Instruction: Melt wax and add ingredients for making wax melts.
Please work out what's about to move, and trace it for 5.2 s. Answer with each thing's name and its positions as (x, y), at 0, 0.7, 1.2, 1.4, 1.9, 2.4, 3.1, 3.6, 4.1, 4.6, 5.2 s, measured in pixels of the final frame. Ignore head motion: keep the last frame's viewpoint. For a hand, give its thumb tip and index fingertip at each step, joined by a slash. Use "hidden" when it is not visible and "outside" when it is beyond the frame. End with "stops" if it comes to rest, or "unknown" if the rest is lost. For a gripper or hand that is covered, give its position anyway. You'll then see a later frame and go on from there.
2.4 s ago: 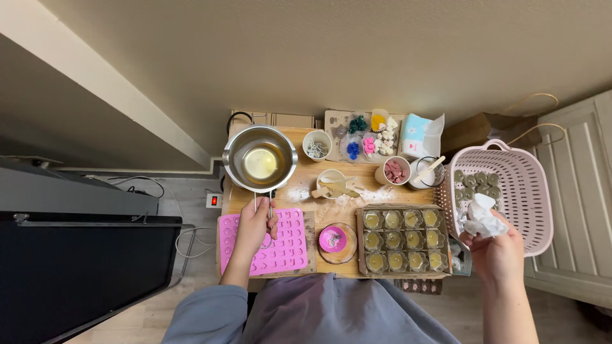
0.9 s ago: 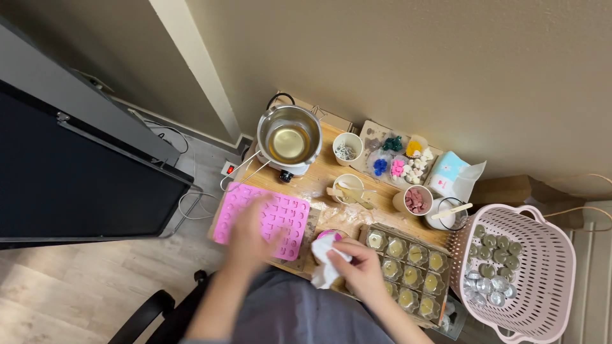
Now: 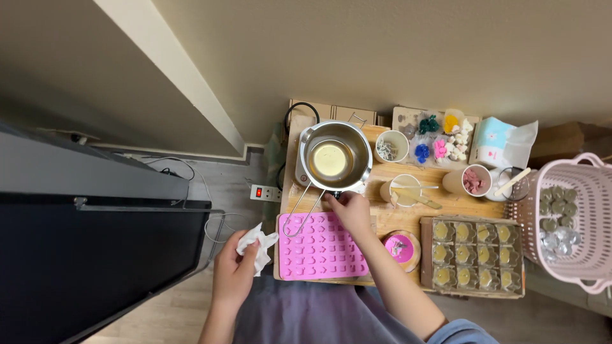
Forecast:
crumpled white tissue: (257, 247) (257, 223) (259, 221) (260, 220) (261, 220) (264, 219) (277, 216) (396, 254) (454, 326) outside outside
left hand: (255, 242)/(256, 234) (255, 219)/(259, 213) (259, 216)/(262, 211) (259, 216)/(262, 210) (260, 215)/(263, 210) (263, 216)/(266, 212) (276, 211)/(280, 204) (391, 257)/(403, 242) (453, 330)/(467, 320) outside outside
right hand: (326, 197)/(339, 205) (331, 188)/(341, 199) (330, 190)/(338, 199) (331, 189)/(335, 199) (337, 188)/(336, 194) (339, 185)/(328, 187) (355, 200)/(335, 201) (407, 253)/(388, 246) (448, 321)/(442, 319) outside outside

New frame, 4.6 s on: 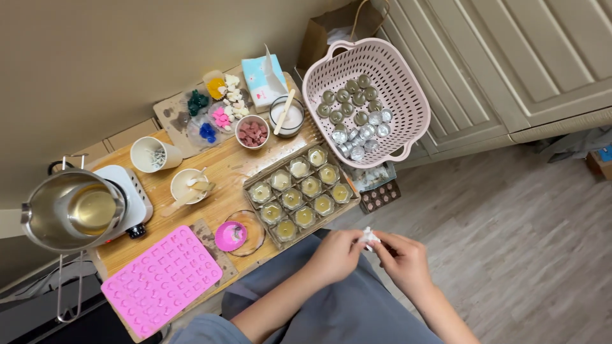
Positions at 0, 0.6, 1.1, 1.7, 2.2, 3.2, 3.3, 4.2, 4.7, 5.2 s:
crumpled white tissue: (368, 239) (383, 229) (382, 202) hidden hidden hidden hidden hidden hidden hidden
flat wooden stirring stick: (182, 202) (182, 202) (182, 202) (182, 202) (182, 202) (171, 179) (146, 183) (103, 203) stops
left hand: (365, 244)/(365, 241) (386, 234)/(374, 230) (363, 219)/(362, 208) (288, 210)/(288, 201) (184, 240)/(202, 252) (100, 275)/(102, 274) (120, 269)/(122, 265) (139, 250)/(155, 252) (127, 245)/(151, 249) (123, 246)/(150, 249)
right hand: (372, 242)/(372, 232) (388, 239)/(384, 229) (387, 206)/(386, 207) (372, 192)/(378, 189) (226, 188)/(237, 181) (195, 161)/(196, 153) (176, 159)/(178, 152) (132, 198)/(128, 196) stops

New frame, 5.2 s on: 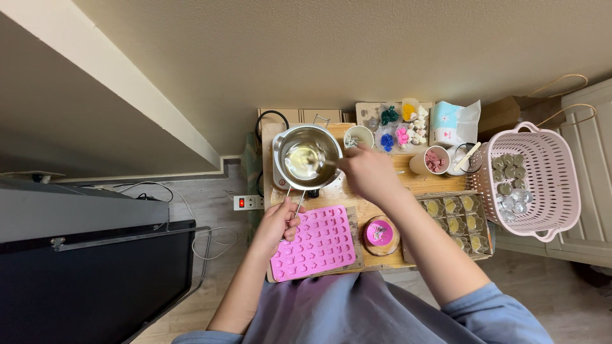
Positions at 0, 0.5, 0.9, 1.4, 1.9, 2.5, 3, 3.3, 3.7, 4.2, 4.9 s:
flat wooden stirring stick: (328, 162) (326, 163) (320, 155) (315, 155) (307, 166) (308, 160) (312, 168) (325, 161) (309, 163) (310, 178) (308, 176)
right hand: (344, 168)/(338, 165) (349, 170)/(341, 167) (340, 166)/(332, 164) (333, 166)/(328, 165) (322, 173)/(322, 172) (323, 168)/(328, 168) (322, 173)/(326, 172) (334, 168)/(339, 170) (319, 171)/(324, 172) (322, 182)/(325, 180) (319, 180)/(321, 180)

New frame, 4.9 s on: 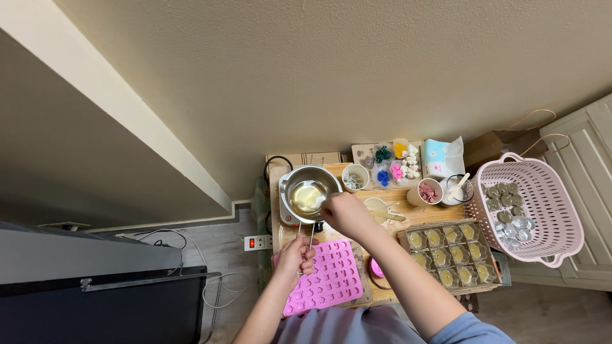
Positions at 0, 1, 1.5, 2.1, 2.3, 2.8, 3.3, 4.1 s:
flat wooden stirring stick: (314, 209) (324, 206) (324, 190) (317, 190) (327, 206) (313, 186) (310, 203) (315, 188)
right hand: (324, 213)/(326, 212) (343, 210)/(345, 213) (339, 202)/(343, 203) (331, 206)/(335, 206) (346, 213)/(345, 214) (323, 193)/(327, 193) (324, 209)/(326, 208) (324, 199)/(325, 198)

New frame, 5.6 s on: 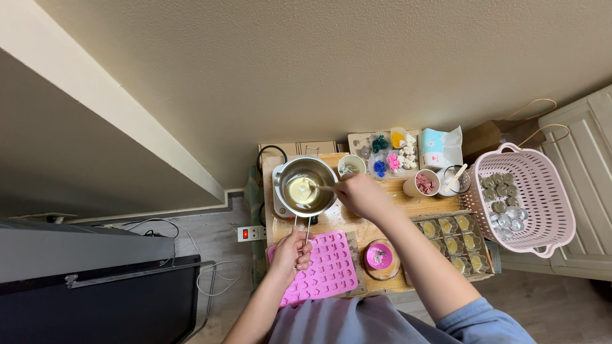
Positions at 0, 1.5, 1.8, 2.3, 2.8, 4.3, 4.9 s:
flat wooden stirring stick: (322, 187) (313, 201) (321, 197) (321, 199) (320, 201) (304, 205) (299, 200)
right hand: (336, 194)/(336, 192) (325, 206)/(322, 207) (336, 204)/(337, 206) (336, 203)/(338, 205) (338, 203)/(339, 206) (322, 207)/(316, 208) (317, 204)/(317, 205)

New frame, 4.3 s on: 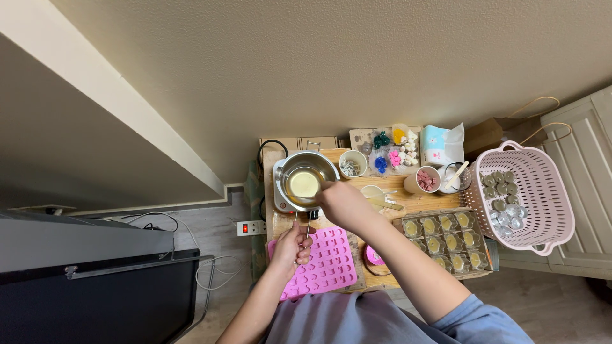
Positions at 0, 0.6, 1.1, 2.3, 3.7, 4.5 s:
flat wooden stirring stick: (306, 200) (301, 194) (298, 192) (297, 174) (298, 173) (301, 171)
right hand: (324, 202)/(317, 202) (319, 199)/(318, 200) (317, 197)/(316, 197) (315, 187)/(316, 187) (317, 185)/(318, 186) (318, 178)/(319, 181)

